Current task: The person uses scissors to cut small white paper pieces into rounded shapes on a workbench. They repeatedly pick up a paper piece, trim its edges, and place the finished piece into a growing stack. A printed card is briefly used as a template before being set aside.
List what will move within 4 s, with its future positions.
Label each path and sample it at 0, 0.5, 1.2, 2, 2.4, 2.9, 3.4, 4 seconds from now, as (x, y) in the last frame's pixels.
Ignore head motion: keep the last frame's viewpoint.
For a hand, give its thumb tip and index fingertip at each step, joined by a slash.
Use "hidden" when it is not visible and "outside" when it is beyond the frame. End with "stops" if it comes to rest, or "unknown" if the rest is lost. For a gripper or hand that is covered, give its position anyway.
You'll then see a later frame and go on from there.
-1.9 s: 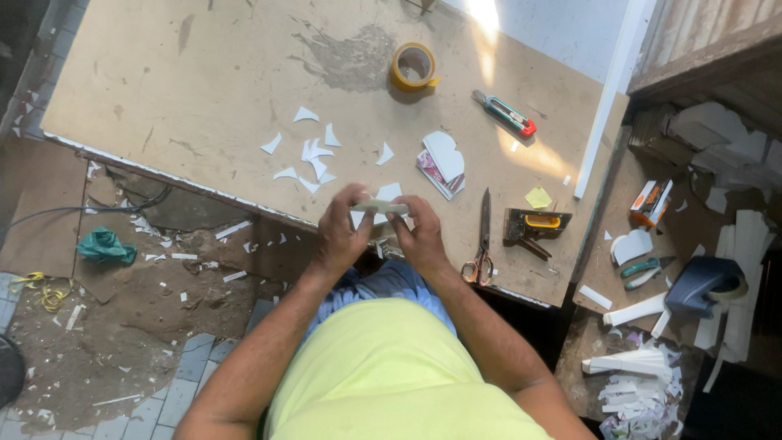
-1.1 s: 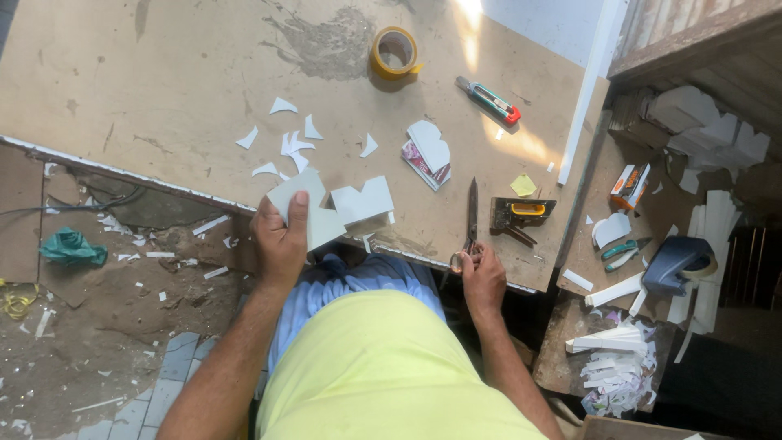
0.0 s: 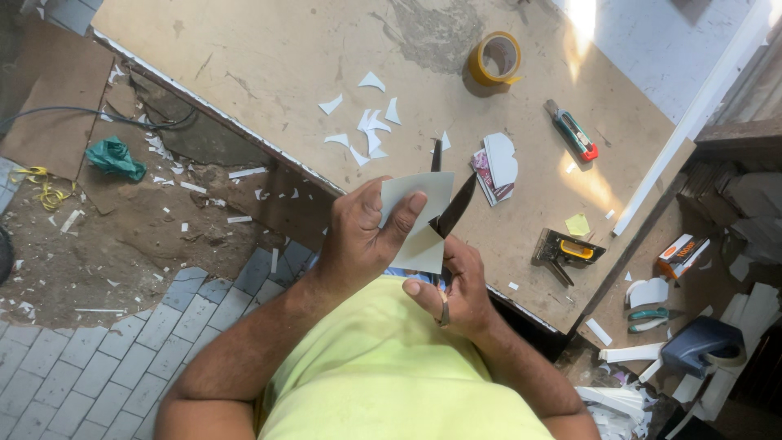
large metal scissors: (441, 235) (435, 228) (432, 215) (420, 205) (437, 184) (445, 201) (424, 223) (429, 224)
white paper piece: (414, 221) (398, 218) (393, 220) (381, 195) (384, 200) (374, 189) (376, 177) (380, 177)
left hand: (421, 199)/(415, 193) (408, 192)/(409, 186) (410, 199)/(415, 207) (389, 174)/(397, 177) (381, 180)/(392, 180) (395, 198)/(402, 195) (403, 184)/(409, 187) (405, 195)/(399, 176)
right hand: (408, 284)/(408, 251) (415, 272)/(415, 258) (423, 256)/(425, 238) (408, 231)/(420, 233) (412, 226)/(416, 214) (430, 238)/(428, 227) (401, 264)/(408, 223) (417, 267)/(415, 233)

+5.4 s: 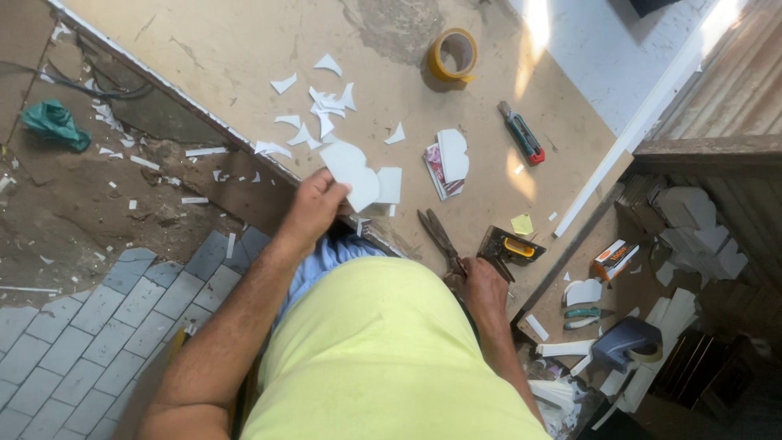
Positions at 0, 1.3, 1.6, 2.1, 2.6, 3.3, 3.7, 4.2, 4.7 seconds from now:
large metal scissors: (452, 254) (457, 274) (457, 274) (457, 274) (457, 274) (457, 274) (457, 274) (457, 274) (450, 260)
white paper piece: (349, 174) (433, 146) (456, 146) stops
white paper piece: (386, 186) (340, 188) (351, 184) (354, 189) (356, 188) (361, 188) (376, 195) (383, 194) (402, 183)
left hand: (346, 180)/(353, 175) (345, 176)/(322, 148) (360, 173)/(337, 143) (360, 187)/(336, 160) (365, 185)/(341, 156) (362, 178)/(338, 147) (353, 170)/(354, 155) (364, 180)/(371, 168) (394, 153)/(388, 133)
right hand: (451, 275)/(461, 264) (427, 174)/(441, 136) (388, 190)/(402, 161) (385, 198)/(395, 172) (383, 196)/(398, 169) (383, 187)/(390, 165) (393, 180)/(396, 168) (388, 184)/(384, 173) (397, 176)/(409, 156)

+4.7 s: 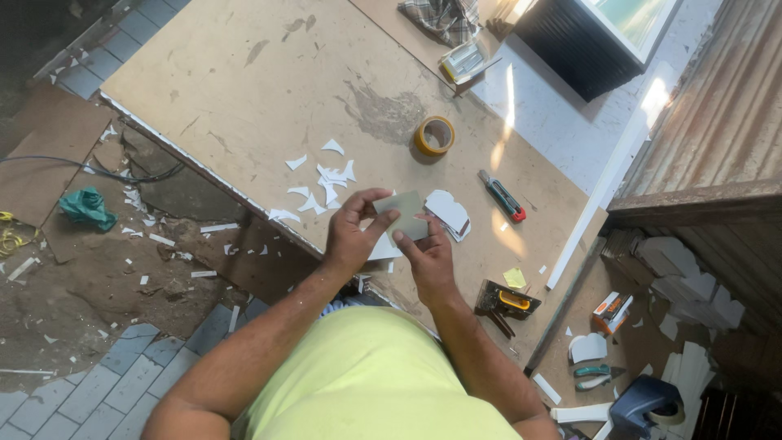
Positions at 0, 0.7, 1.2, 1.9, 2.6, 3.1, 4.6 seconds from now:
large metal scissors: (450, 305) (445, 302) (451, 315) (428, 280) (414, 280) (422, 284) (423, 242)
white paper piece: (401, 216) (337, 232) (355, 242) (395, 262) (389, 269) (389, 288) (374, 247)
left hand: (393, 213)/(388, 198) (336, 211)/(343, 211) (351, 219)/(356, 220) (392, 232)/(392, 236) (385, 235)/(384, 240) (394, 253)/(398, 258) (372, 246)/(380, 236)
right hand: (397, 234)/(406, 217) (446, 321)/(456, 301) (451, 341)/(463, 330) (419, 340)/(410, 302) (392, 320)/(392, 303) (405, 324)/(424, 316) (412, 278)/(409, 271)

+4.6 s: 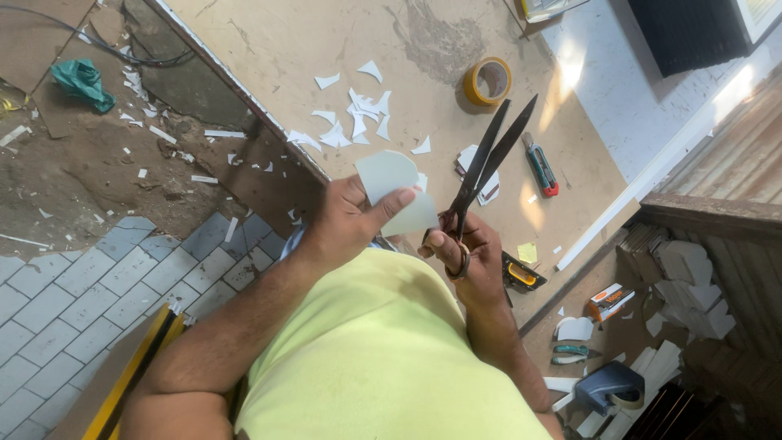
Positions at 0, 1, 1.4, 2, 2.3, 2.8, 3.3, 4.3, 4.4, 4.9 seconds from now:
large metal scissors: (462, 202) (429, 238) (438, 239) (443, 236) (477, 225) (470, 262) stops
white paper piece: (396, 192) (406, 177) (415, 187) (417, 196) (388, 166) (445, 188) (490, 168) stops
left hand: (404, 195)/(414, 185) (420, 180)/(429, 171) (427, 191)/(432, 181) (426, 206)/(431, 198) (395, 167)/(402, 164) (438, 199)/(440, 188) (392, 175)/(382, 160) (380, 182)/(369, 154) stops
right hand: (439, 238)/(435, 229) (408, 270)/(423, 259) (417, 276)/(432, 265) (423, 273)/(440, 268) (451, 253)/(461, 267) (467, 238)/(473, 223) (503, 195)/(532, 186) (409, 208)/(430, 182) (409, 209)/(429, 183) (419, 200)/(433, 175)

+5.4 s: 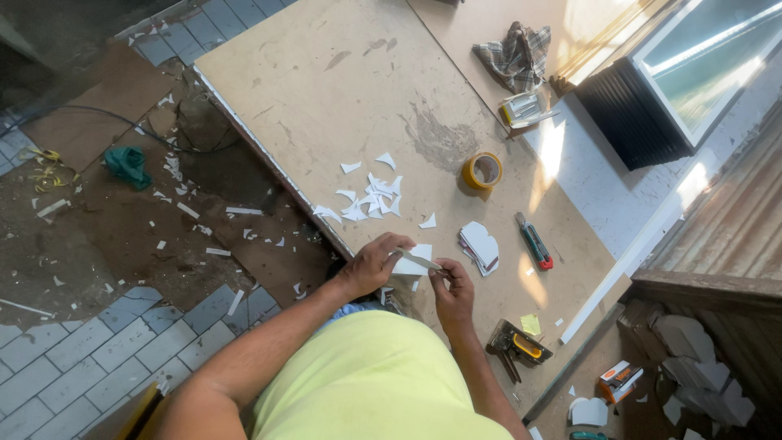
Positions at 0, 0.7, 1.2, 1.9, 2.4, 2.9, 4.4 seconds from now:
large metal scissors: (473, 315) (473, 315) (473, 315) (471, 331) (470, 337) (466, 319) (444, 298)
white paper piece: (418, 259) (417, 258) (413, 268) (412, 225) (379, 236) (419, 258) (415, 285)
left hand: (400, 255)/(411, 242) (404, 261)/(414, 252) (410, 261)/(419, 255) (418, 224)/(420, 222) (380, 223)/(381, 221) (426, 244)/(429, 246) (435, 271)/(436, 276)
right hand: (432, 271)/(436, 260) (414, 275)/(429, 249) (424, 270)/(425, 260) (443, 281)/(454, 267) (456, 365)/(470, 365) (462, 367)/(454, 352) (425, 333)/(440, 337)

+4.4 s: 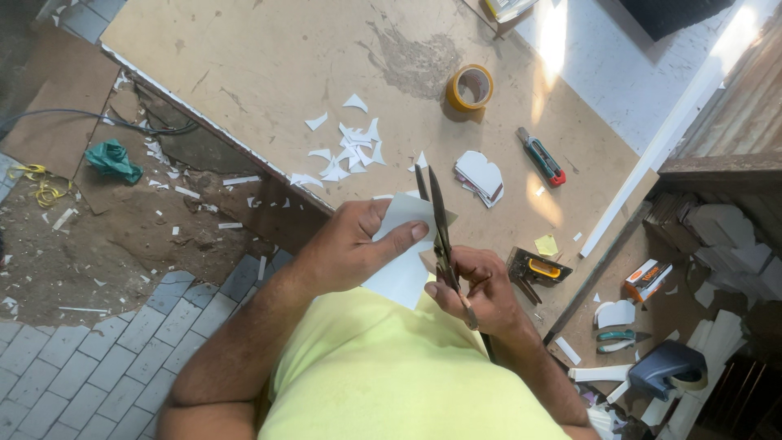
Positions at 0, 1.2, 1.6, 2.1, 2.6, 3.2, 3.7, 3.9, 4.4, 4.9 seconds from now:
large metal scissors: (442, 251) (455, 203) (433, 237) (429, 236) (436, 239) (427, 210) (474, 256) (465, 266) stops
white paper piece: (402, 249) (410, 218) (385, 187) (402, 186) (407, 187) (399, 182) (360, 192) (444, 200) (475, 163) (475, 163)
white paper piece: (411, 208) (411, 208) (411, 208) (411, 208) (411, 208) (411, 208) (411, 208) (411, 208) (403, 199) (402, 194)
left hand: (420, 232)/(425, 235) (408, 221)/(417, 221) (389, 198)/(398, 191) (404, 202)/(408, 196) (407, 202)/(415, 200) (399, 186)/(398, 192) (362, 200)/(372, 198) (444, 217)/(444, 208) (390, 200)/(370, 178) (390, 207)/(366, 189)
right hand: (429, 289)/(446, 289) (431, 247)/(427, 236) (421, 290)/(417, 252) (407, 292)/(412, 244) (420, 279)/(427, 266) (421, 248)/(437, 250) (472, 279)/(477, 278) (471, 237)/(476, 213) (495, 203)/(522, 184) (417, 208)/(425, 185)

